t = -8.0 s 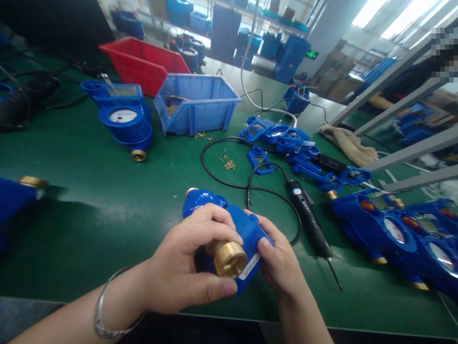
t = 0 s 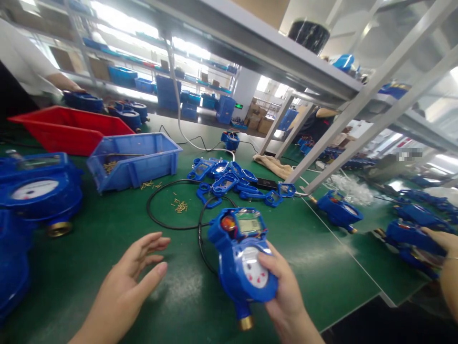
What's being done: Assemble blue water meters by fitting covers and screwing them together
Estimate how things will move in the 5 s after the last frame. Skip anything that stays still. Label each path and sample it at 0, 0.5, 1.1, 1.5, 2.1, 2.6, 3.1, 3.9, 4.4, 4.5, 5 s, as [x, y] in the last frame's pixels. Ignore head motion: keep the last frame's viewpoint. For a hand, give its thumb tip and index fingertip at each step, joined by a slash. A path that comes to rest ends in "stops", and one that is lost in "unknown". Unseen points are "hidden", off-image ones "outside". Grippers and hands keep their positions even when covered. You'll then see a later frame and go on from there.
blue water meter with brass fittings: [242, 258] [163, 278] [156, 275] [161, 273] [159, 270] [161, 272] [161, 270] [145, 274] stops
blue meter cover with clear window: [225, 184] [225, 184] [225, 184] [225, 184] [225, 184] [225, 184] [227, 182] [224, 211] [219, 247] [219, 248] [216, 255]
left hand: [165, 256]/[159, 236] [151, 259]/[148, 226] [150, 259]/[147, 226] [151, 259]/[148, 226] [153, 258]/[149, 225] [152, 259]/[148, 226] [168, 279]/[169, 242] [158, 252]/[158, 226] [202, 259]/[194, 225] [204, 260]/[194, 226] [212, 267]/[193, 225]
right hand: [256, 254]/[253, 237] [166, 270]/[184, 243] [150, 278]/[151, 244] [177, 234]/[168, 226] [155, 241]/[165, 225] [197, 197]/[198, 190] [229, 182]/[232, 182] [236, 200]/[234, 192] [237, 239]/[231, 222] [237, 241]/[231, 223] [236, 251]/[228, 230]

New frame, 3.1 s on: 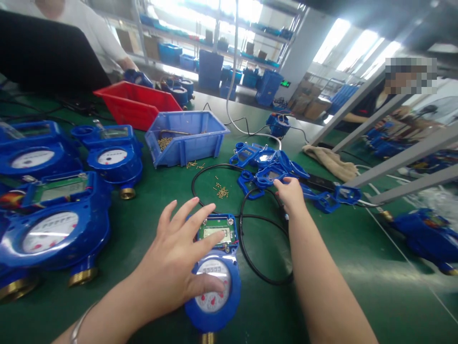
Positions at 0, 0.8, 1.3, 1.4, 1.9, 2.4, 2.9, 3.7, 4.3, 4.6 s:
blue water meter with brass fittings: [214, 266] [210, 279] stops
blue meter cover with clear window: [273, 176] [276, 212] [281, 261] [281, 263] [277, 270] [277, 282] [288, 280] [289, 275] [275, 316] [236, 275]
left hand: [222, 279]/[220, 236] [219, 253]/[222, 226] [272, 279]/[255, 229] [275, 282]/[257, 231] [281, 290]/[255, 229] [275, 262]/[269, 243] outside/[278, 251] outside/[285, 281] unknown
right hand: [278, 177]/[281, 177] [301, 205]/[295, 193] [314, 263]/[307, 239] [313, 266]/[307, 241] [315, 280]/[306, 251] [314, 296]/[305, 265] [323, 296]/[313, 263] [320, 285]/[314, 259] outside/[340, 282] [230, 329]/[256, 246]

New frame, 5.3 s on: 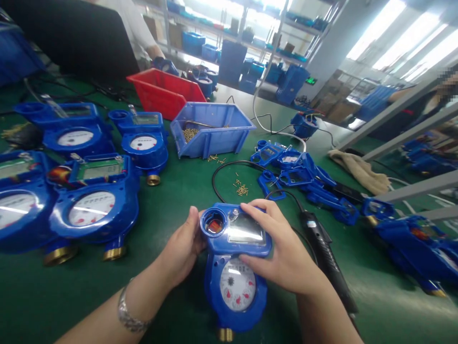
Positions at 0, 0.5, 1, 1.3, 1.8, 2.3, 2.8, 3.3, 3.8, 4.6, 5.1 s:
blue water meter with brass fittings: [236, 265] [236, 268] [236, 269] [235, 269] [237, 269] [237, 269] [237, 274] [242, 272] [233, 256] [229, 254] [221, 246]
blue meter cover with clear window: [237, 229] [237, 231] [236, 232] [235, 232] [237, 231] [235, 231] [241, 240] [248, 325] [233, 310] hidden hidden
left hand: [200, 203]/[222, 213] [195, 206]/[224, 212] [230, 240]/[223, 212] [233, 242]/[225, 213] [234, 242]/[226, 212] [231, 242]/[224, 213] [239, 259]/[230, 212] [214, 278]/[248, 280] [209, 241]/[229, 254] [219, 251]/[225, 243] [209, 245]/[222, 237]
right hand: [243, 253]/[239, 207] [244, 254]/[238, 210] [246, 256]/[239, 211] [258, 208]/[242, 206] [245, 204]/[236, 215] [244, 204]/[239, 216] [257, 204]/[247, 218] [266, 291]/[263, 250] [257, 293]/[261, 277] [241, 268]/[236, 263] [228, 245]/[208, 232]

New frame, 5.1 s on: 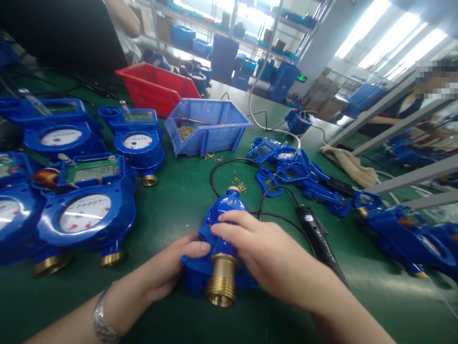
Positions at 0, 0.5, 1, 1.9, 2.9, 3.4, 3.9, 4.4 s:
blue water meter with brass fittings: [224, 244] [217, 226] stops
small brass screws: hidden [242, 189] [250, 187] [233, 218] stops
left hand: [214, 244]/[224, 235] [205, 228]/[215, 228] [205, 227]/[215, 225] stops
right hand: [233, 243]/[212, 231] [243, 188]/[246, 188] [246, 185]/[246, 190] [235, 219]/[236, 220] [237, 220]/[234, 224] stops

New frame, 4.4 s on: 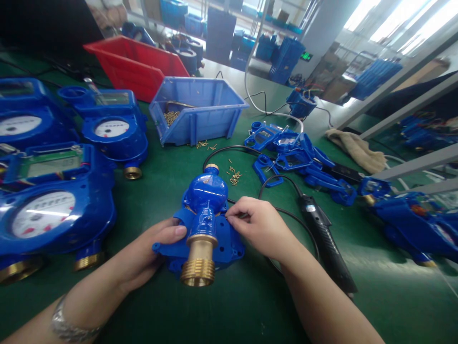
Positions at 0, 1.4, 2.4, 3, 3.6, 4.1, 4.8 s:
blue water meter with brass fittings: [204, 225] [203, 223] [204, 222] [204, 225] [192, 223] [189, 222] [201, 225]
small brass screws: [225, 215] [238, 248] hidden hidden hidden hidden hidden
small brass screw: hidden hidden [233, 180] [225, 281] hidden hidden hidden
right hand: [230, 217]/[224, 221] [240, 246]/[241, 248] [231, 180]/[234, 180] [228, 286]/[226, 281] [178, 277]/[180, 275] [184, 282]/[184, 275] [321, 219]/[329, 204]

